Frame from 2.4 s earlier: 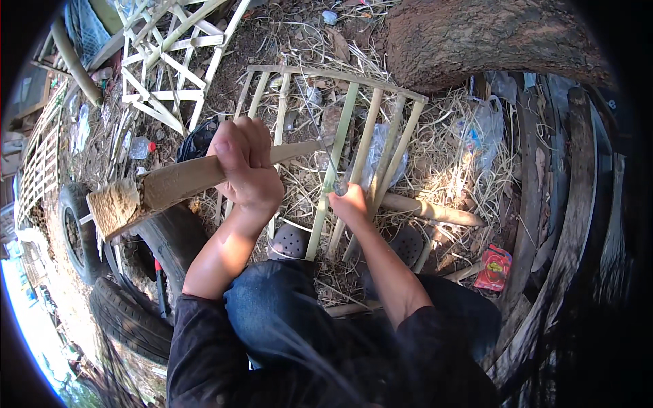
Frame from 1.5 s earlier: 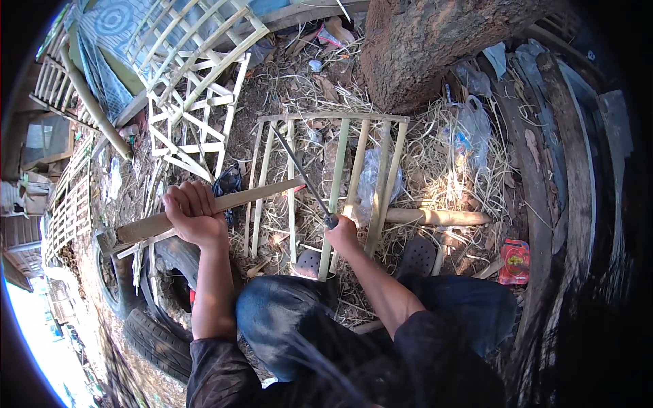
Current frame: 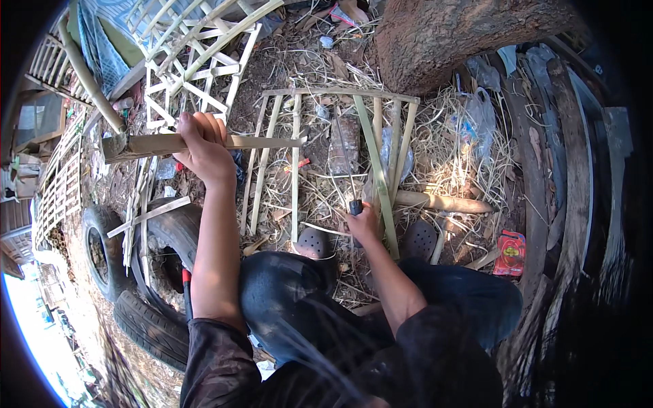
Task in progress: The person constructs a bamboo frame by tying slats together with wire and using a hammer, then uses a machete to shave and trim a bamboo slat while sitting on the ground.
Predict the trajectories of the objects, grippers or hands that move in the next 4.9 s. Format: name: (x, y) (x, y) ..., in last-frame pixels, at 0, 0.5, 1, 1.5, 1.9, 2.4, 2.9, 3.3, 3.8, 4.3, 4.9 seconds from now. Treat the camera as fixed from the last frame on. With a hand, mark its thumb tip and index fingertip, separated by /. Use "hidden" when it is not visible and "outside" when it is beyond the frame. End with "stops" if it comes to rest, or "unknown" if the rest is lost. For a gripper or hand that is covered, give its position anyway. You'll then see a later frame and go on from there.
machete with black handle: (348, 168) (366, 171) (339, 172) (339, 159) (338, 159) (338, 141) (337, 148) (341, 138) (333, 141) (325, 144) (309, 117)
pale bamboo slat: (204, 143) (273, 119) (277, 130) (259, 118) (291, 115) (260, 137) (292, 117) (261, 124) (275, 114) (266, 124) (215, 85)
left hand: (183, 112)/(201, 140) (276, 92)/(288, 121) (310, 117)/(295, 133) (284, 88)/(282, 122) (310, 88)/(308, 121) (273, 90)/(278, 127) (314, 105)/(297, 113) (279, 96)/(273, 121) (309, 132)/(274, 79) (230, 309)/(158, 265) (249, 288)/(216, 270)
right hand: (350, 213)/(358, 208) (361, 211)/(366, 210) (348, 203)/(349, 202) (345, 201)/(347, 201) (342, 199)/(344, 200) (341, 197)/(344, 192) (346, 197)/(347, 196) (343, 193)/(344, 190) (344, 194)/(344, 194) (335, 191)/(340, 190) (325, 173)/(332, 171)

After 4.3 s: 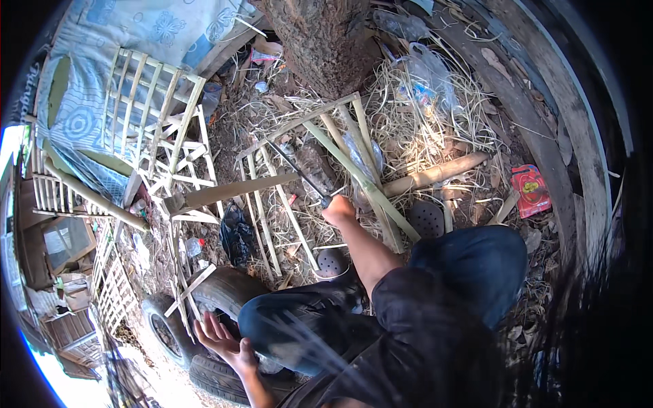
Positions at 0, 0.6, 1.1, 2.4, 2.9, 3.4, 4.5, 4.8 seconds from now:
machete with black handle: (301, 175) (270, 164) (297, 164) (331, 181) (309, 180) (275, 210) (366, 153) (338, 166)
pale bamboo slat: (233, 190) (177, 185) (226, 154) (231, 197) (212, 232) (184, 224) (152, 272) (195, 236)
left hand: (240, 338)/(190, 321) (261, 320)/(233, 314) (255, 324)/(232, 319) (249, 210)/(245, 212) (236, 256)/(237, 263) (273, 298)/(277, 295) (185, 272)/(209, 269) (240, 204)/(233, 208)
right hand: (328, 211)/(334, 208) (305, 202)/(312, 198) (322, 199)/(331, 193) (369, 226)/(373, 226) (352, 235)/(358, 235) (298, 308)/(314, 302) (373, 250)/(374, 235) (357, 233)/(365, 235)

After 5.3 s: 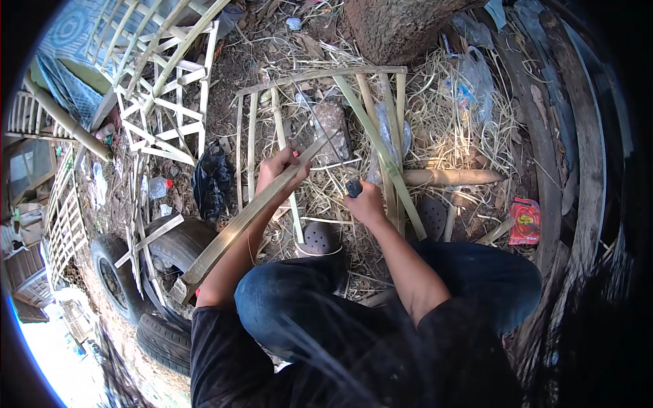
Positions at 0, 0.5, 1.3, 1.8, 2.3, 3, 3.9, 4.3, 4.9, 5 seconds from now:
machete with black handle: (329, 141) (318, 137) (315, 135) (444, 168) (559, 265) (536, 250) (418, 213) (394, 225) (384, 219) (383, 224)
pale bamboo slat: (255, 207) (243, 207) (243, 215) (305, 319) (376, 345) (395, 322) (420, 332) (423, 305) (408, 284) (414, 283)
left hand: (309, 162)/(293, 167) (309, 165)/(293, 157) (277, 199)/(276, 186) (324, 321)/(340, 320) (309, 374)/(330, 368) (355, 358)/(360, 362) (372, 375)/(373, 377) (358, 373)/(356, 371) (349, 354)/(347, 359) (351, 354)/(348, 359)
right hand: (347, 195)/(351, 193) (348, 187)/(350, 184) (342, 189)/(348, 186) (350, 249)/(348, 238) (456, 293)/(453, 281) (441, 332)/(452, 335) (470, 299)/(485, 286) (484, 283)/(501, 272) (479, 266)/(492, 259) (474, 271)/(488, 265)

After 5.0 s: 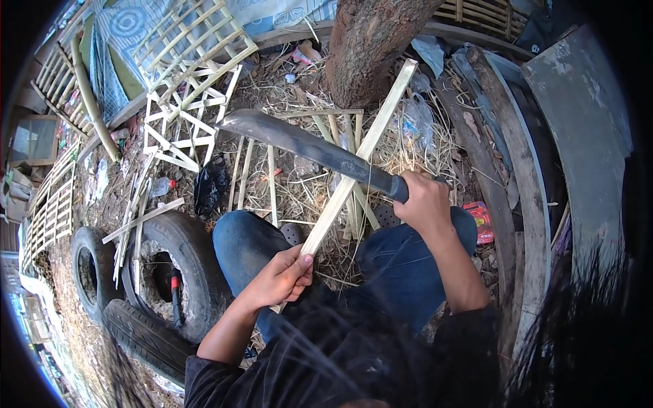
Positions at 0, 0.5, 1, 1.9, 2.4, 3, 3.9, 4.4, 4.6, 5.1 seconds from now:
machete with black handle: (329, 155) (346, 123) (328, 160) (402, 82) (385, 101) (365, 104) (299, 161) stops
pale bamboo slat: (349, 182) (350, 176) (348, 179) (380, 212) (386, 223) (267, 194) (234, 153) (259, 168) (260, 205) (251, 153)
left hand: (310, 255)/(309, 271) (313, 257)/(311, 272) (307, 256)/(306, 271) (318, 264)/(315, 276) (319, 268)/(314, 278) (214, 241)/(219, 257) (222, 155)/(226, 165) (249, 175)/(263, 158) (244, 184)/(257, 171) (263, 153)/(252, 167)
right hand: (399, 194)/(405, 182) (410, 174)/(421, 158) (402, 165)/(408, 152) (437, 143)/(445, 132) (436, 147)/(447, 135) (411, 144)/(415, 139) (317, 196)/(320, 196) stops

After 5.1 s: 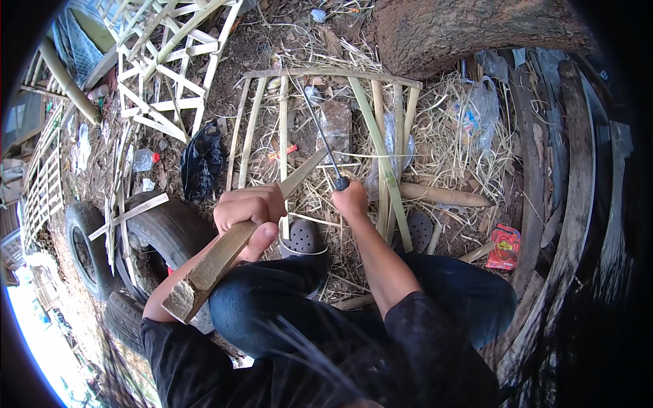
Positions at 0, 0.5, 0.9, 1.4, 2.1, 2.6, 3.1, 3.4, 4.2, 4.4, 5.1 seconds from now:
machete with black handle: (321, 138) (324, 140) (323, 138) (312, 139) (316, 138) (315, 134) (305, 137) (313, 132) (343, 146) (348, 127) (542, 273)
pale bamboo slat: (255, 216) (257, 216) (249, 217) (211, 210) (220, 163) (223, 159) (223, 197) (254, 190) (234, 172) (218, 176) outside
left hand: (278, 220)/(259, 229) (281, 209)/(266, 224) (274, 207)/(260, 221) (213, 204)/(207, 220) (230, 139)/(228, 160) (239, 191)/(219, 139) (173, 315)/(146, 272) (210, 327)/(183, 279) (242, 174)/(244, 168) (222, 176)/(222, 170) (274, 387)/(262, 376)
right hand: (339, 191)/(343, 191) (342, 193)/(348, 192) (344, 192)/(348, 192) (340, 191)/(344, 190) (334, 194)/(339, 195) (337, 188)/(342, 189) (322, 183)/(331, 180) (330, 179)/(336, 175) (355, 206)/(361, 209) (361, 210)/(366, 214) (405, 361)/(412, 359)

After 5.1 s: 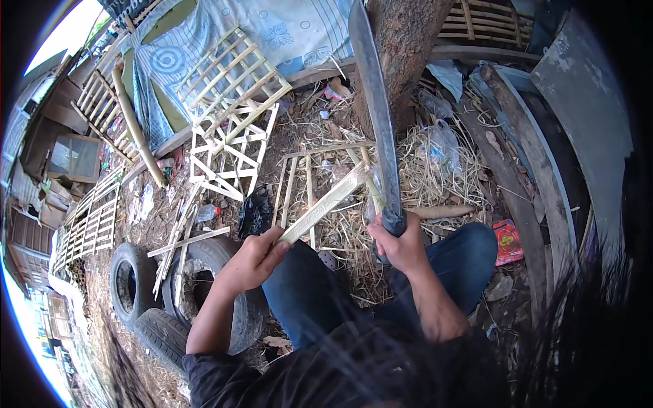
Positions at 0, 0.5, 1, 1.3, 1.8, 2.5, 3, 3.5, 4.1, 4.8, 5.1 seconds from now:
machete with black handle: (382, 128) (373, 158) (411, 190) (405, 196) (369, 173) (343, 197) (343, 200) (344, 199) (332, 199) (334, 198) (340, 189)
pale bamboo slat: (291, 235) (280, 275) (313, 273) (294, 270) (259, 224) (287, 185) (291, 188) (292, 193) (283, 178) (285, 173) (271, 181)
left hand: (287, 245)/(281, 249) (300, 272)/(289, 265) (356, 334)/(353, 313) (312, 292)/(294, 265) (270, 203)/(276, 226) (307, 171)/(314, 184) (306, 172)/(312, 187) (313, 174)/(316, 186) (292, 171)/(304, 186) (280, 178)/(292, 190) (258, 185)/(274, 193)
right hand: (369, 226)/(378, 233) (343, 243)/(355, 251) (363, 226)/(375, 228) (363, 227)/(372, 227) (353, 210)/(358, 210) (349, 226)/(355, 231) (350, 230)/(358, 233) (351, 227)/(360, 229) (351, 230)/(356, 232) (344, 226)/(348, 231) (346, 219)/(351, 222)

